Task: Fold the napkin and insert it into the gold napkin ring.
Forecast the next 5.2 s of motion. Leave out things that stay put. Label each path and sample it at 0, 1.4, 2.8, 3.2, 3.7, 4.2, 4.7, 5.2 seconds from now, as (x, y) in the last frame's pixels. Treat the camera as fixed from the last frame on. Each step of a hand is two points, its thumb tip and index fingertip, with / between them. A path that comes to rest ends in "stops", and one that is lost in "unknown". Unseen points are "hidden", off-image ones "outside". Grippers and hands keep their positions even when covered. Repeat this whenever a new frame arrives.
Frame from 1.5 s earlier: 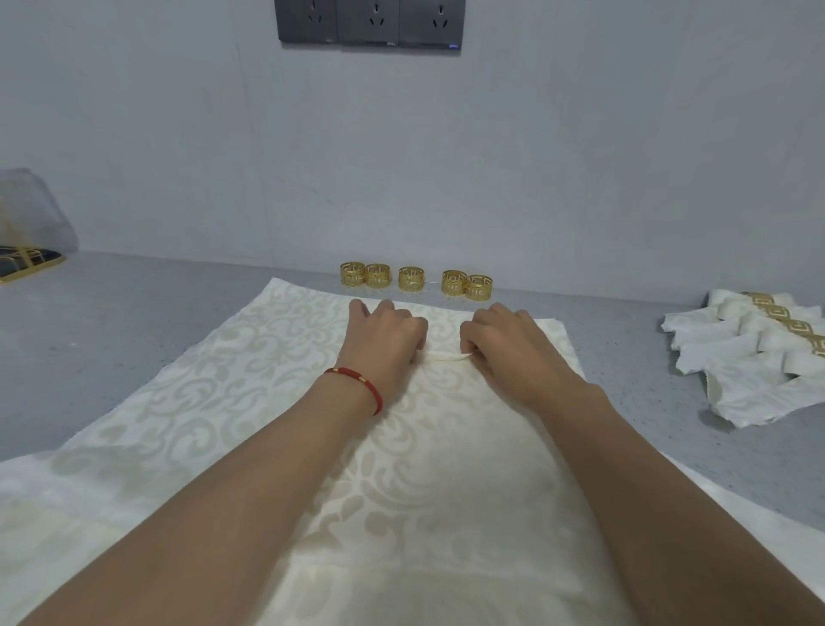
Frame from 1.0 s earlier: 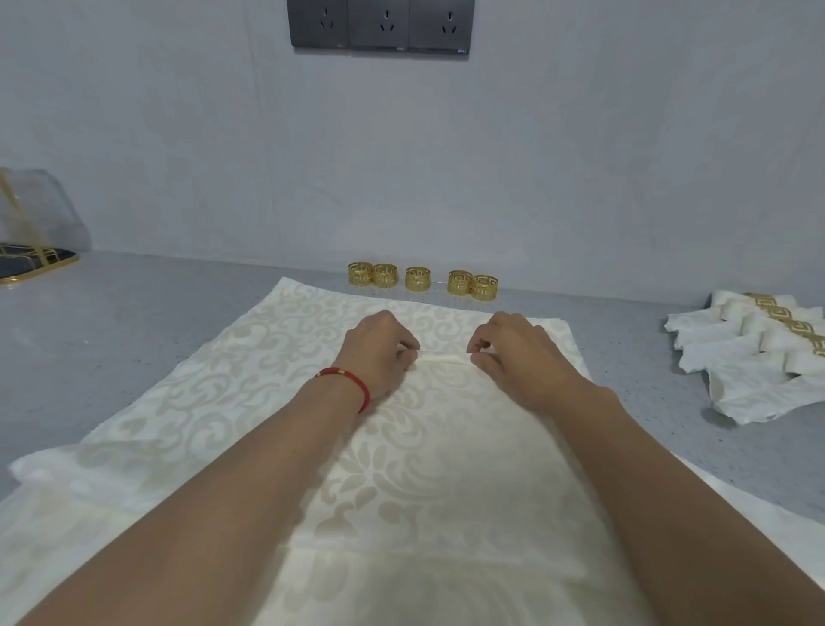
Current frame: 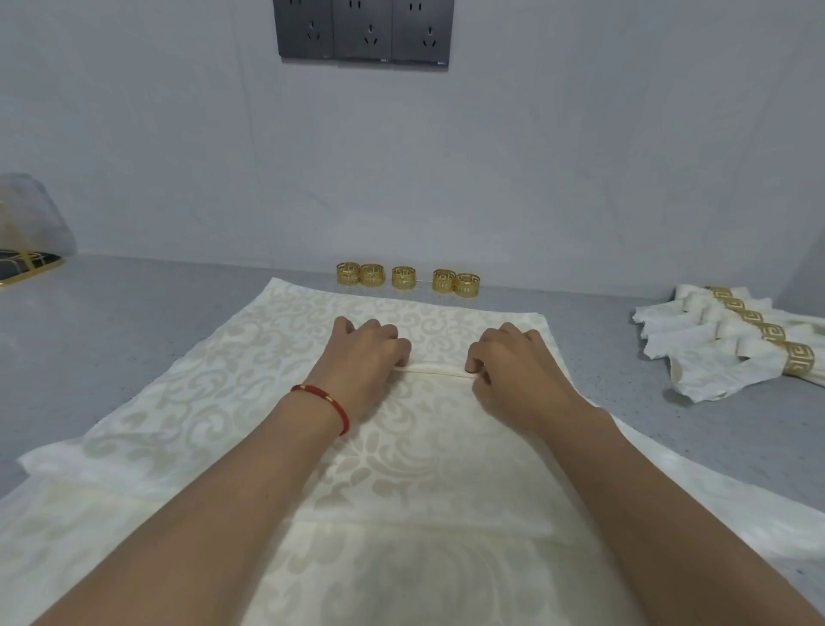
cream patterned napkin: (436, 445) (442, 429) (438, 422) (438, 422) (434, 432) (438, 441) (441, 452) (442, 467)
left hand: (376, 378)/(396, 370) (371, 363)/(382, 367) (362, 380)/(369, 381) (361, 387)/(379, 385) (351, 397)/(373, 404) (338, 418)/(375, 416) (323, 451)/(366, 465) (382, 488)/(404, 461)
right hand: (491, 374)/(474, 374) (508, 372)/(498, 377) (513, 384)/(505, 387) (498, 392)/(493, 387) (513, 410)/(506, 416) (542, 457)/(521, 449) (527, 456)/(511, 450) (519, 456)/(506, 447)

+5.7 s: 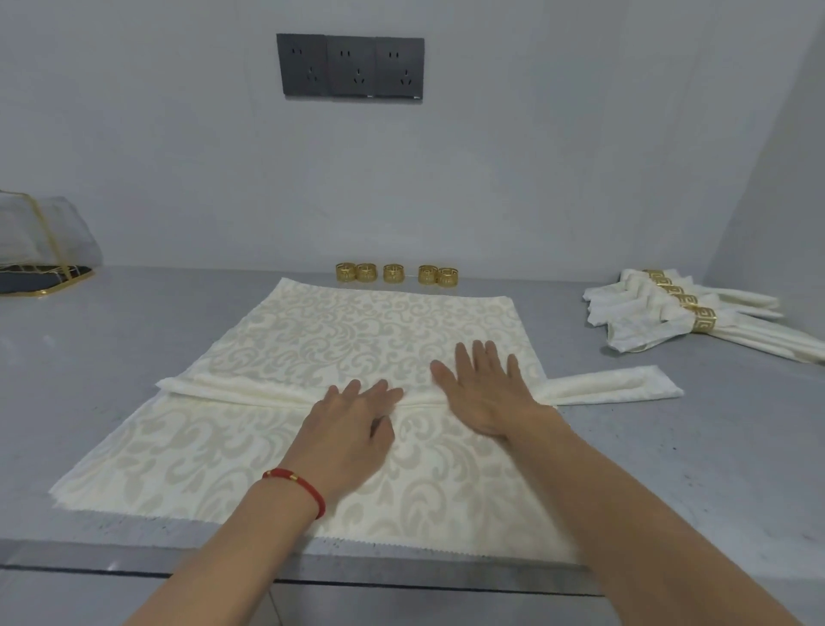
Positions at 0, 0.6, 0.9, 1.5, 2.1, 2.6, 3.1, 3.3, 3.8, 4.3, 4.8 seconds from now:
cream patterned napkin: (419, 396) (398, 395) (395, 399) (403, 397) (435, 398) (451, 401) (463, 403) (446, 410) (433, 396) (439, 396) (439, 388)
left hand: (385, 406)/(407, 377) (382, 383)/(386, 380) (383, 384)/(372, 389) unknown
right hand: (438, 364)/(463, 343) (398, 382)/(417, 350) (400, 385)/(417, 348) (391, 390)/(414, 352) (457, 370)/(450, 379) (471, 397)/(497, 387) (490, 386)/(470, 393) (454, 391)/(469, 394) (442, 380)/(468, 386) (441, 375)/(455, 374) (450, 387)/(446, 383)

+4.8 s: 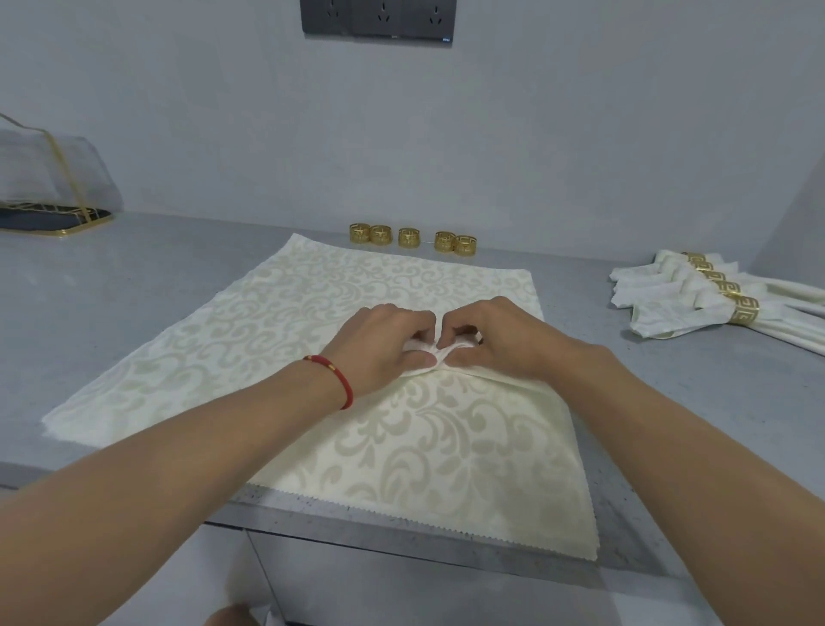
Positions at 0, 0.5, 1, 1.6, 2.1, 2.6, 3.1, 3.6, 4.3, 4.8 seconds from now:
cream patterned napkin: (438, 358) (451, 354) (453, 344) (397, 280) (395, 277) (424, 266) (440, 280) (448, 285) (451, 280) (465, 285)
gold napkin ring: (465, 245) (465, 245) (465, 245) (461, 241) (472, 224) (521, 273) (489, 286) (470, 287) (475, 278) (487, 285)
left hand: (436, 356)/(427, 343) (440, 361)/(433, 344) (433, 348)/(426, 335) (362, 280)/(360, 282) (357, 280)/(356, 278) (376, 289)/(369, 279) (402, 291)/(397, 283) (420, 308)/(421, 296) (421, 299)/(425, 294) (432, 293)/(433, 296)
right hand: (451, 357)/(446, 353) (474, 335)/(443, 335) (494, 283)/(479, 290) (470, 253)/(465, 246) (477, 227)/(481, 236) (526, 279)/(541, 274) (489, 301)/(494, 274) (464, 310)/(482, 282) (487, 284)/(477, 280) (485, 283)/(480, 288)

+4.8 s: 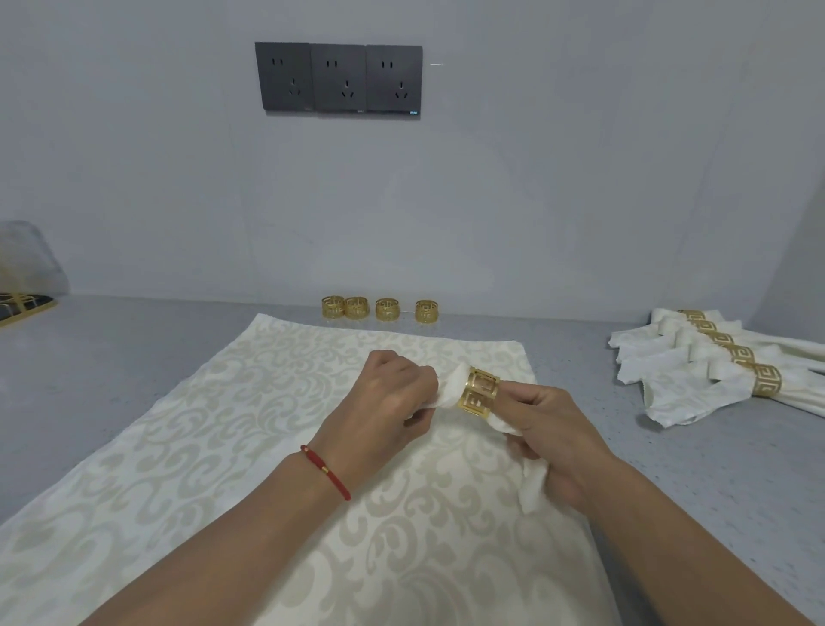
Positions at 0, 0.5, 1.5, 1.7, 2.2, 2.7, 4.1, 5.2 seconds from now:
cream patterned napkin: (451, 386) (439, 396) (422, 401) (430, 400) (440, 411) (445, 415) (448, 481) (776, 409)
gold napkin ring: (478, 392) (463, 398) (439, 402) (448, 403) (450, 407) (458, 411) (463, 480) (818, 410)
left hand: (412, 393)/(414, 402) (405, 400)/(408, 406) (453, 427)/(446, 380) (457, 423)/(449, 377) (428, 408)/(412, 394) (433, 398)/(430, 385) (407, 481)/(414, 447) (758, 392)/(757, 379)
right hand: (475, 388)/(470, 387) (462, 394)/(461, 407) (467, 395)/(458, 376) (487, 386)/(480, 379) (479, 414)/(495, 402) (481, 402)/(490, 382) (520, 450)/(526, 481) outside

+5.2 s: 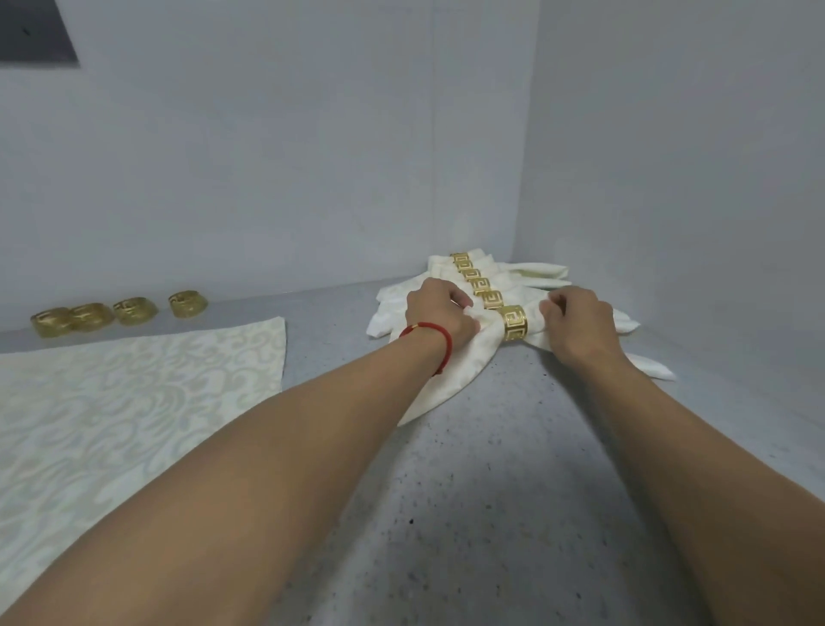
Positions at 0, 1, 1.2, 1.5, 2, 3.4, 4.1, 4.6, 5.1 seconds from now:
cream patterned napkin: (496, 329) (470, 350) stops
cream patterned napkin: (103, 419) (103, 419) (103, 419) (117, 476) (163, 461) (246, 463) (245, 468) (258, 467) (257, 473)
left hand: (471, 318)/(472, 306) (44, 562)/(90, 529) outside outside outside (18, 403)/(1, 431) (50, 393)/(61, 381) (114, 399)/(134, 394) (116, 398)/(120, 408)
right hand: (549, 299)/(546, 311) (119, 589)/(115, 585) outside outside (165, 452)/(155, 468) (202, 392)/(214, 382) (144, 405)/(162, 392) (148, 373)/(177, 364) (181, 345)/(192, 347)

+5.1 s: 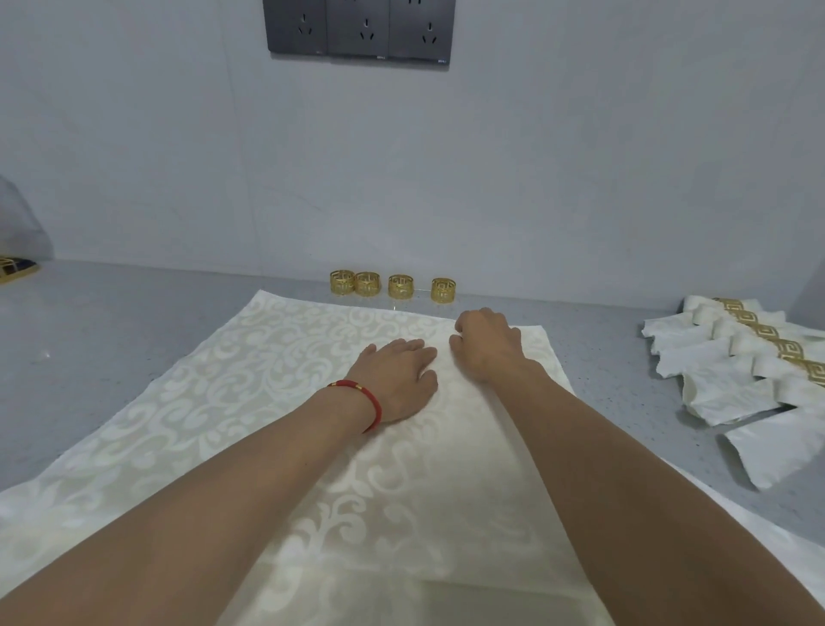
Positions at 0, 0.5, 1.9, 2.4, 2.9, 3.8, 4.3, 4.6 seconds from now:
cream patterned napkin: (425, 452) (432, 455) (439, 465) (435, 466) (439, 459) (447, 472) (447, 468) (449, 476)
left hand: (427, 370)/(419, 378) (422, 323)/(430, 323) (423, 345)/(435, 357) (416, 353)/(437, 357) (419, 353)/(426, 355) (397, 376)/(415, 381) (397, 367)/(407, 372) (390, 391)/(405, 389)
right hand: (461, 333)/(465, 336) (477, 344)/(457, 346) (463, 353)/(457, 351) (480, 359)/(464, 363) (483, 354)/(476, 351) (518, 386)/(498, 387) (501, 381)/(498, 387) (525, 401)/(506, 405)

